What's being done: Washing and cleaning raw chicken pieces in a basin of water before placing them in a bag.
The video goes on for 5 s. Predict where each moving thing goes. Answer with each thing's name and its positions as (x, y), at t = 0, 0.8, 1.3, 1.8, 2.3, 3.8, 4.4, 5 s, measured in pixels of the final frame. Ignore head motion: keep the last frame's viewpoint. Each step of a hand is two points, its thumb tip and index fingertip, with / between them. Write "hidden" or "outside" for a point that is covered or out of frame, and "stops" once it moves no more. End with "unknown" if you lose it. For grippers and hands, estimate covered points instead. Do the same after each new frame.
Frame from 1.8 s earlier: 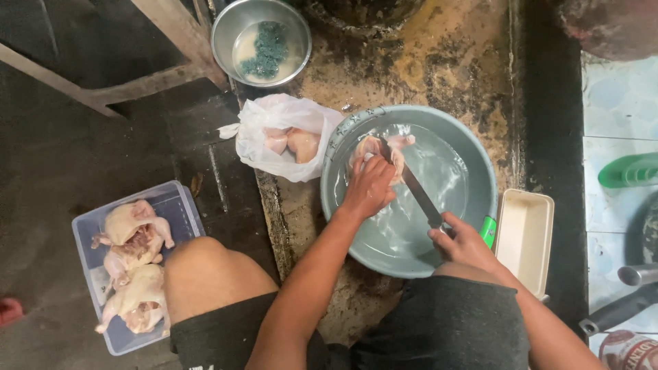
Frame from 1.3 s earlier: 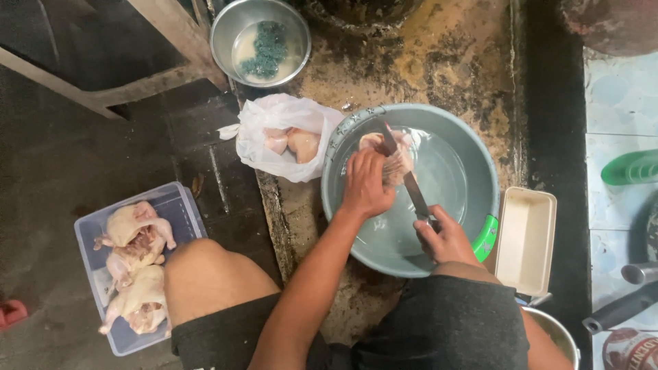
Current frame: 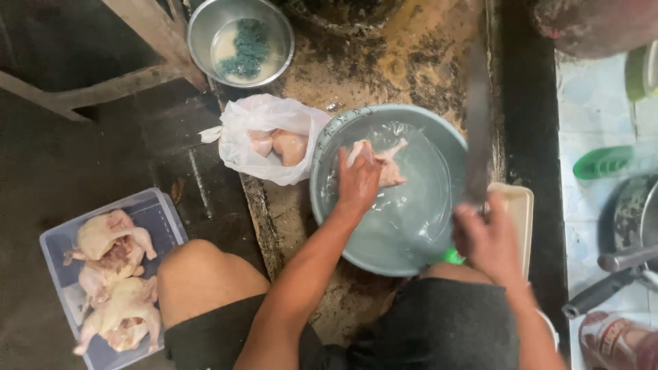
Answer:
long kitchen knife: (476, 149) outside hidden hidden hidden hidden hidden hidden
whole raw chicken: (377, 165) (379, 179) (387, 171) (371, 182) (378, 187) (377, 167) (390, 182) (379, 181)
left hand: (376, 172)/(377, 168) (393, 203)/(392, 178) (415, 195)/(410, 178) (408, 194)/(402, 189) (365, 167)/(359, 167) (381, 177)/(380, 168) (394, 176)/(395, 165) (400, 188)/(391, 186)
right hand: (457, 211)/(479, 202) outside unknown

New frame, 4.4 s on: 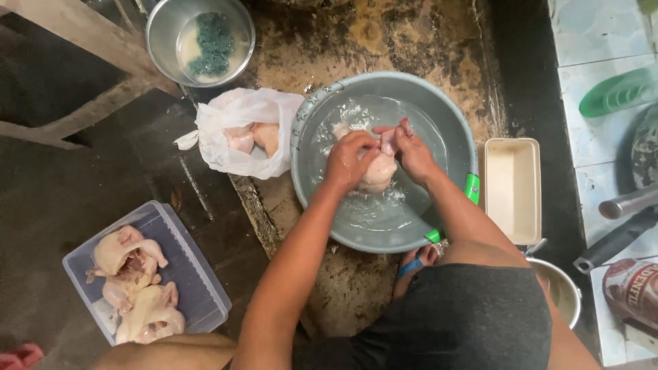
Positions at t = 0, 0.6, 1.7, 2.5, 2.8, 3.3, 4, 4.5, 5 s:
whole raw chicken: (374, 162) (364, 163) (369, 163) (376, 169) (377, 163) (380, 161) (370, 150) (374, 150) (369, 144)
left hand: (378, 155)/(378, 144) (388, 166)/(379, 165) (383, 155)/(378, 153) (348, 139)/(348, 132) (364, 144)/(368, 148) (380, 165)/(373, 168) (382, 144)/(380, 145) (365, 155)/(356, 160) (387, 157)/(381, 160)
right hand: (392, 128)/(374, 136) (397, 127)/(372, 127) (401, 126)/(378, 114) (377, 146)/(375, 142) (391, 138)/(386, 142) (384, 135)/(383, 135) (395, 122)/(397, 123) (396, 125)/(397, 122) (391, 130)/(395, 124)

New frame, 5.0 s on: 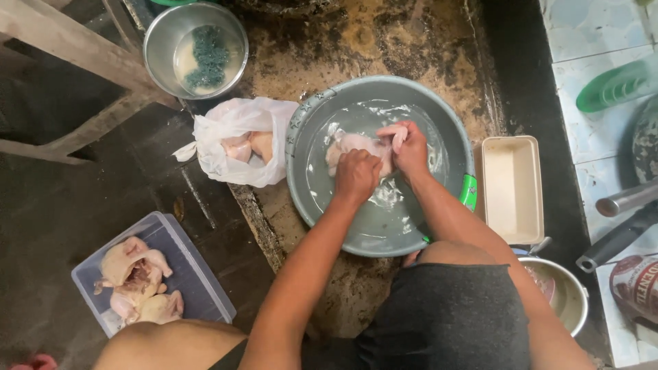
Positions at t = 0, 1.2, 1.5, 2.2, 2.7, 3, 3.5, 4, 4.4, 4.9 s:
whole raw chicken: (364, 152) (371, 164) (373, 166) (378, 173) (375, 180) (377, 179) (378, 181) (370, 178) (371, 175) (375, 171)
left hand: (382, 164)/(377, 167) (342, 152)/(341, 154) (357, 143)/(353, 149) (361, 147)/(362, 146) (372, 157)/(366, 163) (363, 155)/(360, 157) (379, 171)/(378, 169) (384, 158)/(385, 155) (357, 162)/(349, 168) (370, 173)/(363, 179)
right hand: (385, 137)/(389, 131) (397, 132)/(389, 135) (386, 140)/(387, 137) (399, 119)/(383, 131) (379, 126)/(368, 135) (383, 126)/(371, 131) (387, 132)/(372, 134) (384, 139)/(361, 130) (395, 124)/(370, 126) (407, 119)/(382, 143)

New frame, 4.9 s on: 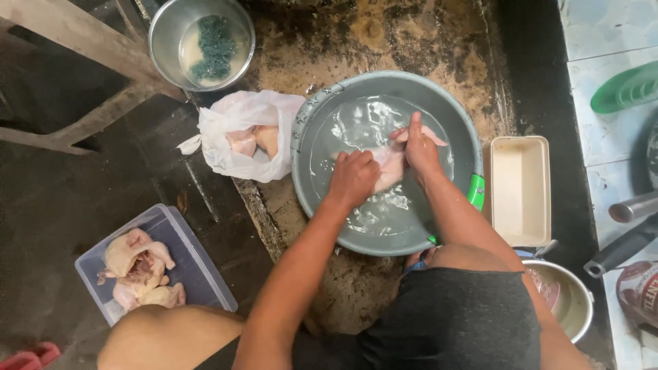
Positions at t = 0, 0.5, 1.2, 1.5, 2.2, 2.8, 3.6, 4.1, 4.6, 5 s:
whole raw chicken: (385, 166) (388, 168) (384, 161) (384, 160) (383, 158) (382, 155) (383, 157) (382, 156) (376, 151) (379, 156)
left hand: (379, 169)/(371, 174) (384, 156)/(376, 157) (375, 167)/(364, 170) (397, 171)/(399, 160) (379, 170)/(371, 175) (400, 159)/(393, 159) (382, 168)/(376, 170) (355, 175)/(354, 177) (393, 148)/(387, 142) (357, 138)/(354, 140)
right hand: (419, 114)/(391, 138) (407, 117)/(384, 138) (420, 111)/(398, 135) (419, 112)/(398, 136) (429, 109)/(404, 131) (418, 109)/(396, 131) (417, 110)/(398, 132) (435, 110)/(401, 128) (433, 116)/(389, 137) (409, 114)/(393, 128)

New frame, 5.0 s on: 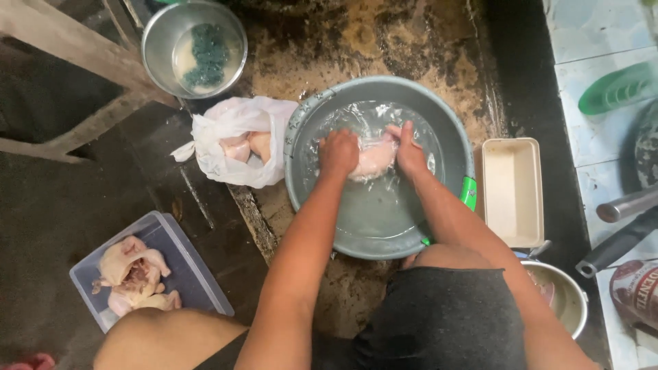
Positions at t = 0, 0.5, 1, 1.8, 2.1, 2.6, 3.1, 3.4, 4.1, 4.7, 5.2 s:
whole raw chicken: (372, 156) (365, 159) (360, 161) (368, 181) (380, 181) (371, 183) (376, 179) (377, 185) (370, 182) (374, 183) (367, 175)
left hand: (350, 138)/(348, 140) (339, 132)/(334, 138) (337, 147)/(335, 154) (352, 133)/(362, 147) (388, 158)/(378, 162) (356, 142)/(347, 159) (375, 157)/(372, 153) (376, 158)/(366, 156) (333, 125)/(331, 119) (363, 153)/(365, 158) (344, 144)/(353, 153)
right hand: (401, 113)/(385, 128) (377, 136)/(382, 130) (371, 184)/(376, 157) (365, 148)/(372, 161) (399, 130)/(391, 146) (380, 144)/(378, 159) (384, 137)/(380, 148) (379, 144)/(377, 156) (380, 152)/(377, 155) (371, 148)/(373, 154) (360, 159)/(367, 150)

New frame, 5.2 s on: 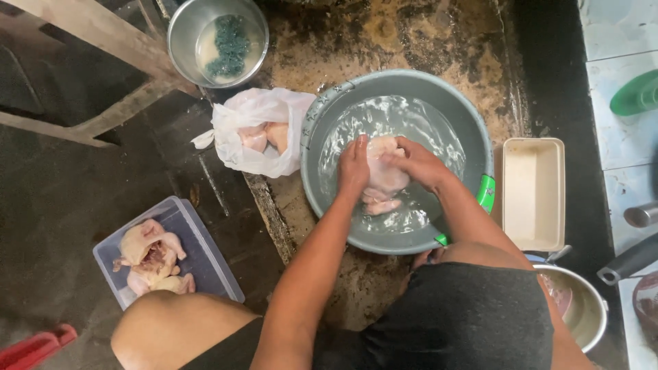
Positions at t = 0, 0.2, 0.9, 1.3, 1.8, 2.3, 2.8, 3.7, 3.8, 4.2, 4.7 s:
whole raw chicken: (383, 172) (381, 174) (384, 168) (382, 176) (382, 180) (384, 160) (381, 163) (374, 156) (375, 157) (390, 157) (369, 149)
left hand: (362, 139)/(371, 149) (363, 138)/(370, 148) (381, 145)/(371, 149) (353, 132)/(365, 152) (372, 144)/(358, 153) (359, 131)/(343, 122) (368, 157)/(360, 130) (360, 147)/(364, 129) (360, 147)/(364, 129) (367, 146)/(368, 127) (410, 155)/(408, 145)
right hand: (377, 154)/(385, 147) (375, 161)/(381, 159) (382, 156)/(384, 148) (394, 137)/(392, 147) (386, 156)/(399, 156) (411, 131)/(407, 134) (402, 142)/(397, 146) (377, 155)/(375, 155) (383, 148)/(380, 151) (429, 129)/(435, 135) (421, 134)/(414, 124)

